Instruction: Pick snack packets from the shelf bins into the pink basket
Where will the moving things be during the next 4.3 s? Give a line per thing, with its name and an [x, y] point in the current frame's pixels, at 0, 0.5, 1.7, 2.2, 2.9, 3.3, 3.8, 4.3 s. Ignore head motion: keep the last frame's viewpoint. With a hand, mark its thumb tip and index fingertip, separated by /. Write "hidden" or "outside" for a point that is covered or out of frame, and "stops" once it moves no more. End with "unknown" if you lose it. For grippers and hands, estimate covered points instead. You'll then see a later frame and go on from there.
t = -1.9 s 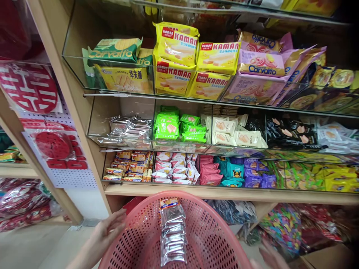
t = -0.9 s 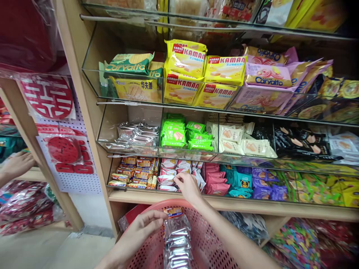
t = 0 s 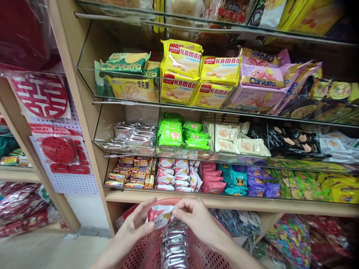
white and pink snack packet: [160, 216] [155, 232] [154, 233] [153, 231] [146, 245] hidden hidden hidden
white and pink snack packet: hidden [164, 178] [164, 178] [170, 178] [160, 238] [165, 260] outside outside
left hand: [155, 219]/[156, 199] [155, 231]/[161, 229] [154, 228]/[159, 229] [150, 216]/[159, 222] [148, 217]/[166, 226] [166, 248]/[168, 251] unknown
right hand: [172, 209]/[172, 215] [169, 203]/[170, 210] [164, 180]/[166, 177] [170, 183]/[172, 181] [160, 239]/[158, 228] [166, 251]/[163, 241] outside/[164, 268] outside

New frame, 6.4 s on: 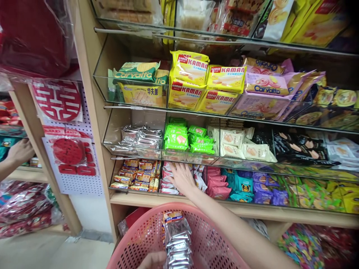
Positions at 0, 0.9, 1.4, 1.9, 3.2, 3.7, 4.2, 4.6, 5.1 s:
right hand: [169, 176]/[169, 163] [171, 176]/[172, 164] [182, 171]/[177, 165] [181, 170]/[176, 166] [173, 175]/[173, 174] [169, 182]/[169, 179] [169, 182]/[170, 175] [167, 183]/[169, 172] [167, 182]/[169, 176]

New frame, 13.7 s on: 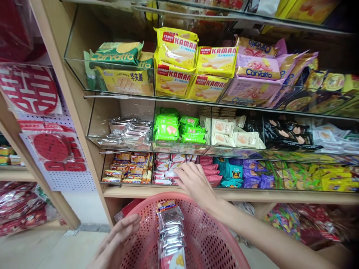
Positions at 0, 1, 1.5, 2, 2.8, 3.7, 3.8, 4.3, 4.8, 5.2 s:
white and pink snack packet: hidden hidden hidden [157, 236] [149, 245] hidden hidden hidden hidden hidden
white and pink snack packet: hidden [178, 176] [178, 176] [177, 177] [160, 237] [176, 258] [177, 261] [173, 255] [177, 255] [175, 253]
right hand: [176, 180]/[174, 175] [180, 174]/[178, 170] [180, 173]/[178, 170] [176, 176]/[171, 170] [161, 234]/[156, 226] outside/[169, 233] outside/[170, 237] outside/[181, 225] outside/[180, 225] outside/[177, 225]

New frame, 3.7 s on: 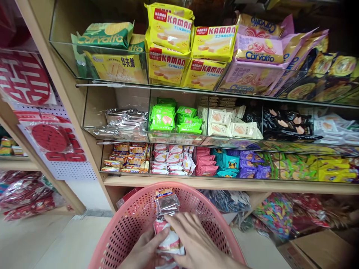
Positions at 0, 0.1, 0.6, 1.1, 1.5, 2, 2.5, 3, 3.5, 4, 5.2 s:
white and pink snack packet: [169, 238] [170, 241] [167, 236] [171, 236] [169, 234] [171, 230] [169, 229] [169, 229] [169, 229] [169, 229] hidden
white and pink snack packet: hidden hidden hidden hidden hidden hidden hidden [173, 160] [173, 160] [174, 160] [169, 227]
left hand: [171, 225]/[177, 226] [169, 230]/[177, 228] [168, 227]/[168, 224] [171, 231]/[164, 229] [166, 230]/[161, 228] [163, 226]/[158, 235] [156, 224]/[153, 230] [156, 222]/[153, 224] [156, 221]/[154, 223] [157, 220]/[154, 221] [166, 221]/[168, 224]
right hand: [175, 259]/[164, 217] [176, 260]/[165, 221] [180, 262]/[176, 210] [180, 260]/[175, 210] [180, 255]/[173, 211] [182, 248]/[175, 208] [177, 232]/[180, 198] [174, 170]/[176, 166] [176, 167]/[175, 164] [176, 163]/[171, 160] [177, 255]/[170, 207]

